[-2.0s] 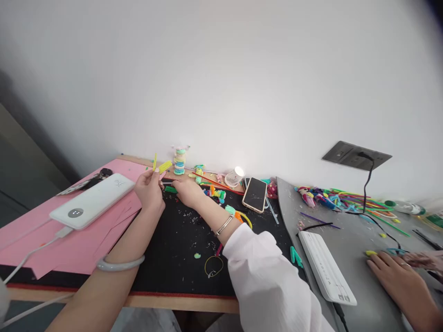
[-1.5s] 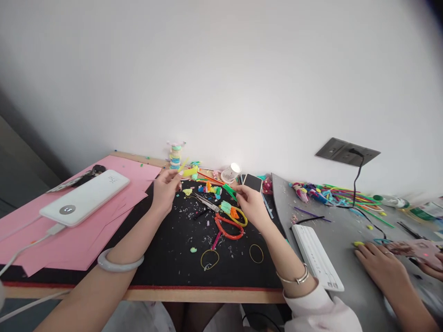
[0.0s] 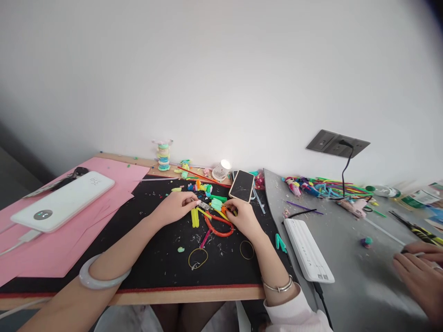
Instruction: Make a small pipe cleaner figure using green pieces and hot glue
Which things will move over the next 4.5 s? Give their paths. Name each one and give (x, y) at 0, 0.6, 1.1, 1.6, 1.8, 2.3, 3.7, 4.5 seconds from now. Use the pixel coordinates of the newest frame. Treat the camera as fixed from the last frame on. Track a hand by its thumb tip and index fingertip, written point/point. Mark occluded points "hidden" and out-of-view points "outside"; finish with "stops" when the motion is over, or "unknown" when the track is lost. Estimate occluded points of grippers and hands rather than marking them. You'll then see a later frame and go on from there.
left hand: (200, 202)/(198, 205) (203, 201)/(205, 199) (215, 209)/(219, 196) (216, 206)/(219, 196) (215, 205)/(216, 201) stops
right hand: (229, 211)/(224, 207) (229, 211)/(224, 208) (227, 204)/(220, 202) (224, 203)/(222, 197) (222, 202)/(221, 198) (220, 206)/(220, 203) (225, 205)/(221, 204) (221, 208)/(222, 194)

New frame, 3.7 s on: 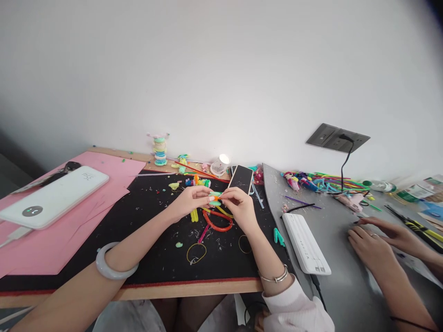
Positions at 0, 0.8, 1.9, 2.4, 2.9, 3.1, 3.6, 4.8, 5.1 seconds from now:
right hand: (223, 199)/(219, 199) (220, 203)/(220, 188) (223, 196)/(226, 202) (225, 193)/(228, 199) (222, 196)/(226, 200) (221, 196)/(224, 200) (216, 201)/(219, 202) (218, 199)/(221, 201) (216, 199)/(217, 197)

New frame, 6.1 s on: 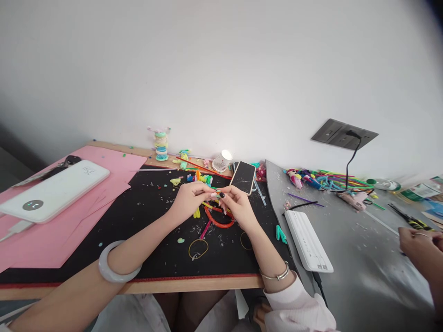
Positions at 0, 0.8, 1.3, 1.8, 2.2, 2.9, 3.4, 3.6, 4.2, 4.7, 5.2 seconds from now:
yellow pipe cleaner piece: (197, 213) (197, 213) (197, 213) (197, 213) (197, 213) (201, 206) (199, 184) (194, 186) (188, 180) (197, 187) (203, 201)
orange and mint pipe cleaner piece: (216, 196) (217, 197) (219, 198) (221, 187) (222, 195) stops
left hand: (217, 194)/(216, 195) (218, 198)/(216, 197) (219, 199)/(217, 198) (212, 187)/(212, 183) (196, 180)/(195, 180) (203, 206)/(196, 200) (197, 178)/(195, 177) (193, 177)/(195, 180) (188, 172)/(189, 173) (198, 180)/(197, 178) (207, 195)/(205, 193)
right hand: (221, 194)/(219, 194) (222, 194)/(224, 198) (223, 193)/(225, 198) (229, 188)/(229, 190) (226, 193)/(223, 186) (244, 186)/(237, 186) (229, 192)/(221, 188) (210, 207)/(211, 185) (227, 190)/(224, 194) (246, 181)/(220, 176) (242, 181)/(217, 176)

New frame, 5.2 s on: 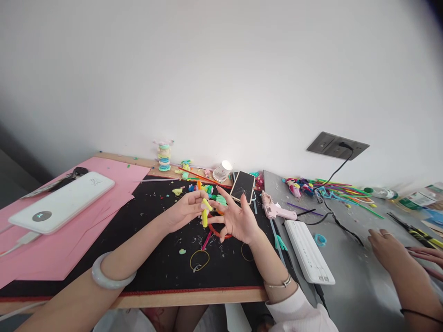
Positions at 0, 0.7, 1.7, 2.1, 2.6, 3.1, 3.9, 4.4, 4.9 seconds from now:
yellow pipe cleaner piece: (206, 212) (205, 210) (203, 188) (200, 185) (207, 190) stops
pink hot glue gun: (276, 209) (276, 209) (271, 206) (282, 190) (274, 188) (249, 198) (233, 203) stops
left hand: (209, 206)/(207, 203) (206, 202)/(206, 200) (200, 187)/(197, 183) (196, 186)/(193, 184) (204, 192)/(199, 190) (206, 193)/(200, 191) stops
right hand: (242, 192)/(218, 187) (229, 202)/(223, 194) (281, 214)/(279, 201) (285, 201)/(291, 192) (267, 194)/(265, 197) (244, 200)/(238, 202) (228, 206)/(227, 214) stops

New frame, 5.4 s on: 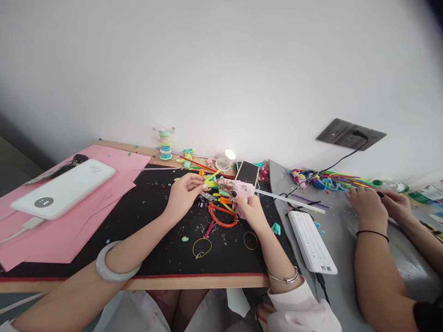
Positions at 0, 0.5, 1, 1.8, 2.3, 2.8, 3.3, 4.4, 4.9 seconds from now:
pink hot glue gun: (240, 190) (242, 189) (243, 189) (246, 187) (243, 189) (240, 189) hidden (249, 185) (275, 187)

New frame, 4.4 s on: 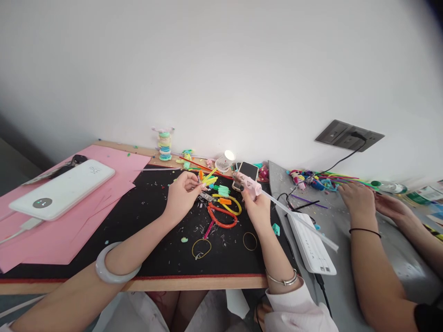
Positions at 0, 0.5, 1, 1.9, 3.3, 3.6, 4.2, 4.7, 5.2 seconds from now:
yellow pipe cleaner piece: (209, 179) (210, 179) (218, 192) stops
pink hot glue gun: (248, 186) (275, 188) (270, 190) (274, 196) stops
left hand: (207, 185)/(198, 182) (207, 184)/(198, 181) (213, 192)/(205, 187) (216, 196)/(213, 189) (218, 199)/(216, 192) (218, 198)/(216, 193) (219, 197)/(214, 195) stops
right hand: (244, 190)/(243, 192) (275, 196)/(281, 188) (266, 191)/(266, 179) (226, 201)/(223, 192) (224, 203)/(220, 195) (224, 203)/(220, 195) (227, 200)/(223, 192) stops

